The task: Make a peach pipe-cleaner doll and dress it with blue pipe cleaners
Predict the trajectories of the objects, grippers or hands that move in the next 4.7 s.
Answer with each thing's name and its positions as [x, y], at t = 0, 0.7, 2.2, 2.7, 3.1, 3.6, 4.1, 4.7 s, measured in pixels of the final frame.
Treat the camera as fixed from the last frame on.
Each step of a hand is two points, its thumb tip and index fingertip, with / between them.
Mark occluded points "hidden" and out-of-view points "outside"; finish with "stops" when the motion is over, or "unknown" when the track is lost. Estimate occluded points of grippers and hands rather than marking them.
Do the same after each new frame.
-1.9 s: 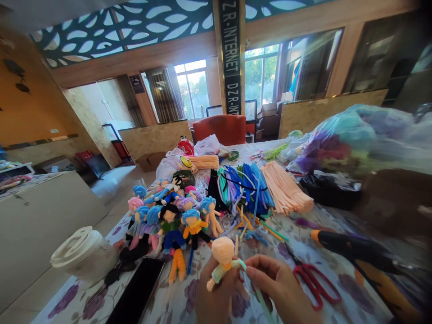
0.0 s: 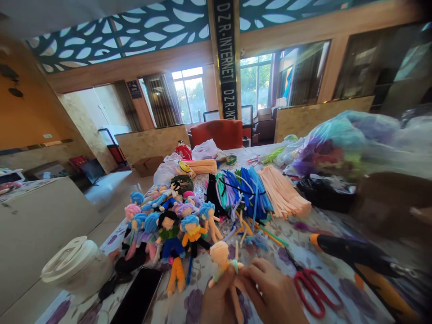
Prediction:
peach pipe-cleaner doll with mint top: [224, 269] [227, 271] [224, 273] [231, 267] [229, 271] [232, 279] [237, 268] [234, 276]
mint green pipe cleaner: [236, 268] [237, 272] hidden hidden hidden hidden hidden [275, 213]
left hand: [234, 262]/[238, 266] [236, 269]/[241, 279] unknown
right hand: [242, 274]/[243, 286] [242, 276]/[244, 285] [235, 277]/[236, 282] [236, 270]/[240, 274] [247, 282]/[239, 282] [252, 285]/[247, 293] [256, 279]/[250, 287] [252, 269]/[244, 282]

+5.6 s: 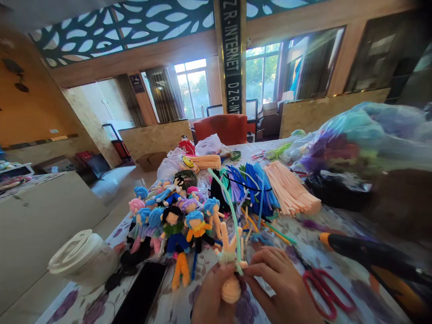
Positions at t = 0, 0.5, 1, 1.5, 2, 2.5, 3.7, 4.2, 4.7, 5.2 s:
peach pipe-cleaner doll with mint top: [233, 266] [230, 263] [232, 264] [231, 266] [230, 266] [229, 265] [230, 262] [231, 260] [235, 266] [243, 281]
mint green pipe cleaner: [232, 207] [230, 204] [228, 203] [224, 206] [232, 206] [244, 209] [265, 226] [257, 218] [269, 229] [292, 243]
red-handled scissors: [317, 282] [317, 282] [317, 282] [317, 282] [317, 282] [317, 282] [317, 282] [317, 282] [311, 279] [304, 312]
right hand: [248, 269]/[246, 279] [248, 268]/[247, 278] [247, 272]/[245, 271] [247, 273]/[245, 277] [245, 273]/[245, 280] [251, 275]/[251, 276] [259, 255]/[254, 262] [359, 300]/[352, 302] [318, 287]/[304, 270] [301, 323]/[284, 303]

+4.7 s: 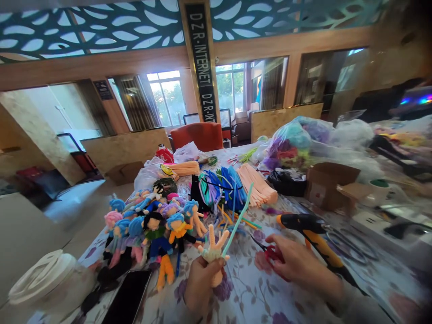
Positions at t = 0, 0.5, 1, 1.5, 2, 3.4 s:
peach pipe-cleaner doll with mint top: [213, 256] [219, 264] [222, 266] [221, 266] [215, 261] [219, 261]
mint green pipe cleaner: [239, 220] [253, 226] [265, 236] [266, 236] [240, 222] [230, 220]
red-handled scissors: [270, 252] [263, 275] [256, 277] [250, 277] [244, 269] [254, 236]
left hand: [224, 258]/[223, 264] [229, 274]/[231, 278] [230, 284]/[236, 283] [230, 282]/[233, 285] [222, 275]/[226, 275] [233, 269]/[230, 270]
right hand: [275, 257]/[266, 247] [262, 285]/[251, 273] [259, 279]/[237, 275] [254, 277]/[233, 277] [247, 267]/[226, 269] [235, 262]/[241, 270]

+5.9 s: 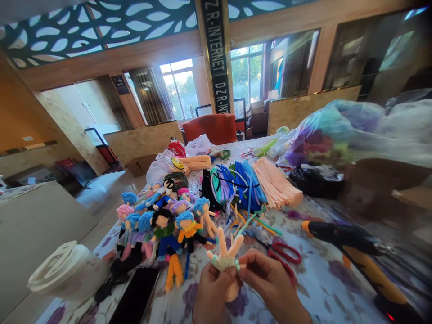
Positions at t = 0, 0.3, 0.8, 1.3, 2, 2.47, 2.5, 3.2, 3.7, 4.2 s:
left hand: [237, 266]/[235, 269] [238, 267]/[234, 267] [241, 273]/[234, 266] [242, 270]/[235, 266] [246, 280]/[239, 271] [245, 279]/[238, 279] [245, 279]/[238, 278] [245, 277]/[239, 276] [239, 269]/[236, 272] [239, 265]/[239, 273]
right hand: [237, 271]/[238, 270] [238, 270]/[238, 269] [240, 272]/[241, 272] [238, 271]/[240, 272] [239, 275]/[242, 275] [242, 279]/[239, 282] [242, 279]/[240, 282] [246, 276]/[242, 288] [243, 274]/[238, 276] [244, 277]/[240, 281]

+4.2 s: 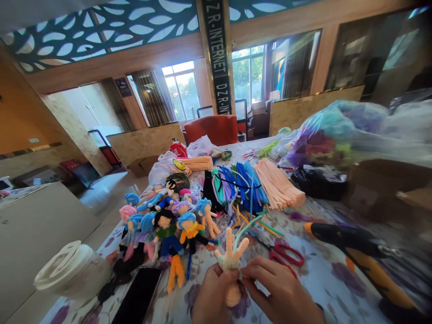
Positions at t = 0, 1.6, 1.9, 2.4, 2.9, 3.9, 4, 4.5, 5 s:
peach pipe-cleaner doll with mint top: [230, 263] [242, 258] [236, 268] [236, 272] [236, 271] [246, 276] [247, 277] [251, 289] [253, 297]
left hand: [241, 266]/[240, 274] [218, 257]/[217, 250] [242, 270]/[242, 262] [243, 271]/[242, 265] [250, 285]/[247, 265] unknown
right hand: [246, 279]/[242, 282] [252, 254]/[251, 258] [247, 261]/[243, 269] [244, 272]/[244, 272] [247, 274]/[246, 272] [247, 271]/[244, 272] [247, 270]/[245, 272] [248, 277]/[243, 276] [252, 279]/[249, 284]

